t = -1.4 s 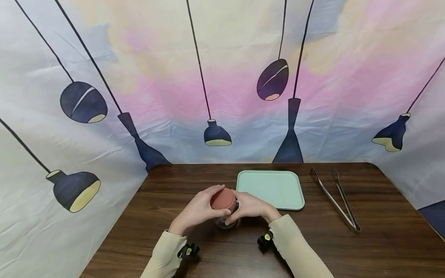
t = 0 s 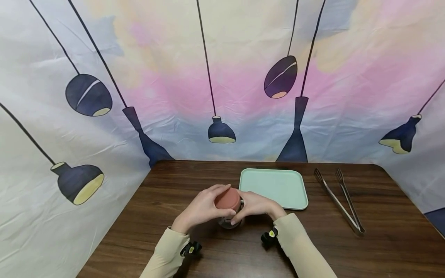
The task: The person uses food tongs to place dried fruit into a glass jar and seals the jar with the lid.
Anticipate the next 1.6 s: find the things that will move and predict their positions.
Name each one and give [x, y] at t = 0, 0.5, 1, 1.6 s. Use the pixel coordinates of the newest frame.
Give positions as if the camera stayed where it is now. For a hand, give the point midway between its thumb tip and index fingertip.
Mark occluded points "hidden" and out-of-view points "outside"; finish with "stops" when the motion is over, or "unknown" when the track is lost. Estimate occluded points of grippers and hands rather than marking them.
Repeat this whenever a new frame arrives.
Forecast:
reddish-pink jar lid: [227, 199] [227, 200] [223, 188] [221, 182]
glass jar of dried fruit: [230, 219] [230, 219] [225, 206] [224, 200]
left hand: [228, 198] [228, 199] [217, 189] [212, 183]
right hand: [221, 209] [222, 208] [218, 197] [223, 190]

